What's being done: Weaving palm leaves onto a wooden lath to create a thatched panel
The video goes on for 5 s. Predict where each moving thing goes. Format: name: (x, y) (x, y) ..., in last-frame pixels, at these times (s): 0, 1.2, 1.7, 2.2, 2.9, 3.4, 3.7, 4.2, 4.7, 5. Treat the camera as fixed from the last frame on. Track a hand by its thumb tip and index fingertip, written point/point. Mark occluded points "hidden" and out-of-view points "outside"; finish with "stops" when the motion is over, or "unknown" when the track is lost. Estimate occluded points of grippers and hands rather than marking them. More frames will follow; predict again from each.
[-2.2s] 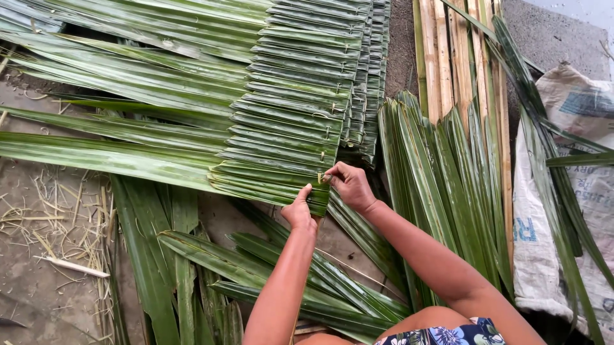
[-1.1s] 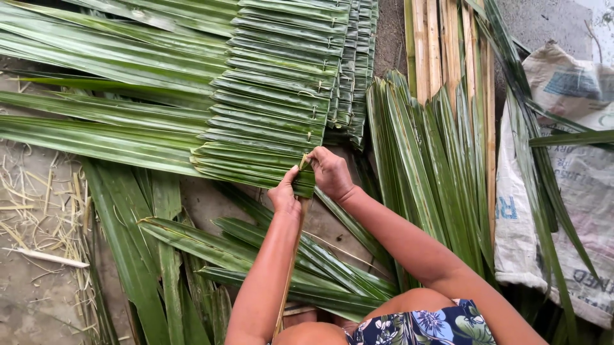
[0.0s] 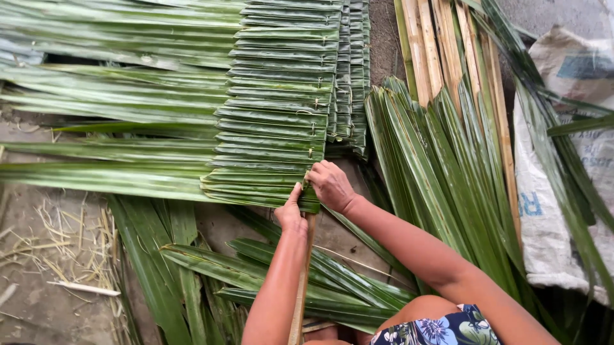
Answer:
palm leaf thatch panel on wooden lath: (264, 110) (272, 106) (270, 100) (273, 100) (273, 99) (271, 101) (272, 103) (271, 100) (271, 104) (271, 106)
right hand: (308, 180)/(310, 179) (305, 187)/(308, 188) (314, 182)/(313, 176) (307, 190)/(309, 179) (320, 186)/(312, 190) (314, 186)/(311, 190) (310, 189)/(310, 192) (315, 189)/(316, 190) (326, 192)/(325, 188) (312, 193)/(312, 193)

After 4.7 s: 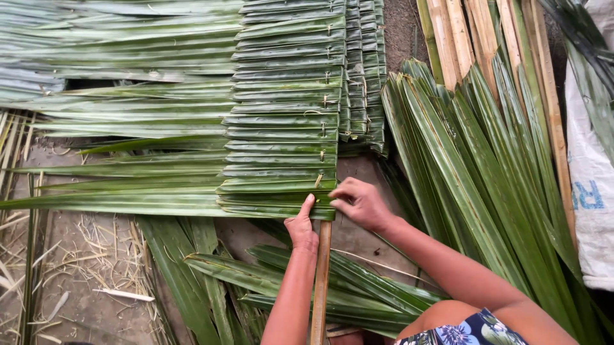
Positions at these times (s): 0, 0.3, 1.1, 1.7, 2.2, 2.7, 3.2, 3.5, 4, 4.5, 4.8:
palm leaf thatch panel on wooden lath: (271, 115) (271, 118) (273, 117) (273, 112) (275, 112) (290, 84) (257, 80) stops
short thin stitching strip: (318, 181) (318, 185) (320, 209) (319, 188) hidden hidden hidden hidden hidden hidden hidden
long thin stitching strip: hidden hidden hidden hidden hidden hidden hidden hidden (176, 333) (166, 322) (218, 201)
left hand: (312, 196)/(301, 197) (311, 197)/(305, 199) (305, 191)/(305, 202) (309, 192)/(304, 196) (315, 193)/(311, 200) (349, 234)/(351, 233) (318, 237)/(308, 227) (245, 324)/(240, 319) outside outside outside/(29, 342)
right hand: (333, 204)/(331, 200) (315, 208)/(316, 208) (310, 222)/(317, 238) (307, 206)/(305, 220) (313, 203)/(306, 213) (429, 224)/(420, 220) (386, 316)/(380, 305) outside outside (391, 285)/(389, 270) (486, 277)/(495, 252)

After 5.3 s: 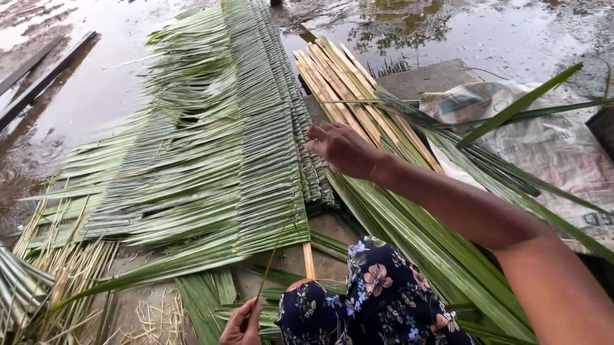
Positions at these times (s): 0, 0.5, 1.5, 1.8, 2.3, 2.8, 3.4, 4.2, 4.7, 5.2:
palm leaf thatch panel on wooden lath: (254, 163) (254, 163) (254, 163) (254, 163) (254, 163) (257, 183) (262, 184) stops
long thin stitching strip: (283, 230) (340, 202) (429, 159) (389, 154) (319, 143) (293, 141) (283, 145) (280, 146) (279, 143) (271, 145)
thin green strip offcut: hidden hidden (262, 176) (235, 115) (153, 164) stops
left hand: (259, 308)/(254, 303) (254, 304)/(247, 295) (264, 175)/(263, 176) (282, 109)/(270, 75) (283, 244)/(292, 255) (290, 224)/(291, 230) (289, 232)/(293, 231) stops
right hand: (320, 148)/(312, 148) (382, 100)/(377, 102) (400, 202)/(401, 205) (366, 211)/(368, 213) (308, 202)/(310, 204) (288, 198)/(292, 196) (287, 207)/(290, 206) stops

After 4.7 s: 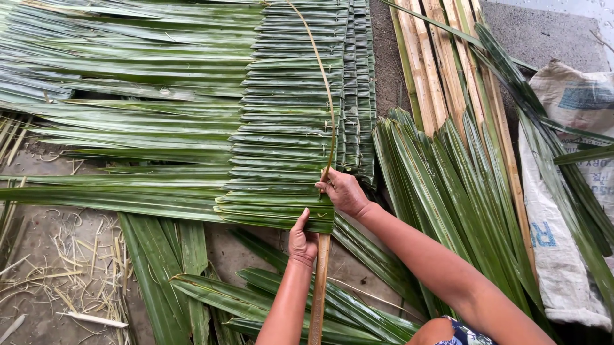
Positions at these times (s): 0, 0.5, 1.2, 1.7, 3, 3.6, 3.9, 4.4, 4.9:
palm leaf thatch panel on wooden lath: (278, 128) (279, 127) (287, 115) (286, 119) (320, 121) (317, 118) (312, 118) (309, 115) (306, 115)
long thin stitching strip: (326, 84) (313, 83) (301, 86) (297, 89) (259, 111) (242, 101) (247, 98) (243, 99) (240, 100)
left hand: (307, 210)/(308, 206) (305, 211)/(308, 206) (306, 211)/(312, 204) (305, 213)/(308, 211) (309, 214)/(307, 223) (312, 213)/(307, 217) stops
right hand: (316, 184)/(321, 184) (314, 185)/(320, 186) (317, 191)/(321, 186) (309, 191)/(320, 189) (332, 211)/(338, 214) (320, 206)/(320, 211) (318, 207)/(317, 212) (316, 209)/(313, 214) (317, 208)/(323, 212)

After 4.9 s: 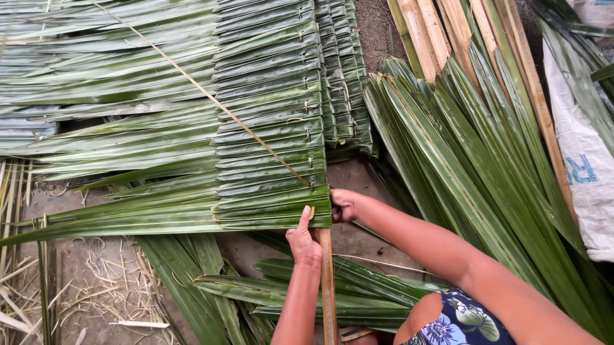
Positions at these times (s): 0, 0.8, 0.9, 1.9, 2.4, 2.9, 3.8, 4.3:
palm leaf thatch panel on wooden lath: (257, 121) (259, 119) (257, 119) (253, 102) (250, 116) (239, 116) (248, 127) (254, 122)
long thin stitching strip: (209, 96) (223, 107) (218, 108) (187, 136) outside (268, 138) (259, 83) (311, 67)
left hand: (309, 205)/(303, 205) (313, 203)/(311, 206) (313, 203)/(311, 206) (313, 194)/(313, 207) (309, 196)/(309, 208) (305, 196)/(304, 203) (284, 193)/(286, 203) (290, 196)/(289, 205)
right hand: (318, 194)/(325, 198) (312, 221)/(305, 214) (311, 220)/(303, 211) (299, 269)/(302, 267) outside outside (261, 199)/(262, 195) (273, 203)/(275, 194)

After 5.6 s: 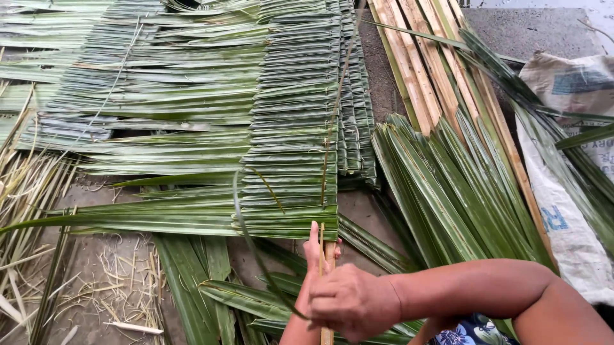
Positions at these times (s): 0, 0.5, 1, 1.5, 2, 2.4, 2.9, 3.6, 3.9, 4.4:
long thin stitching strip: (264, 268) (298, 293) (322, 258) (275, 185) (240, 133) (283, 117) (167, 159) (262, 152) (75, 226) (84, 223)
left hand: (311, 223)/(330, 233) (302, 245)/(322, 242) (310, 215)/(328, 232) (310, 215)/(328, 229) (297, 218)/(324, 237) (303, 216)/(302, 212) (310, 214)/(310, 209) stops
right hand: (312, 318)/(329, 318) (301, 294)/(301, 283) (280, 290)/(305, 283) unknown

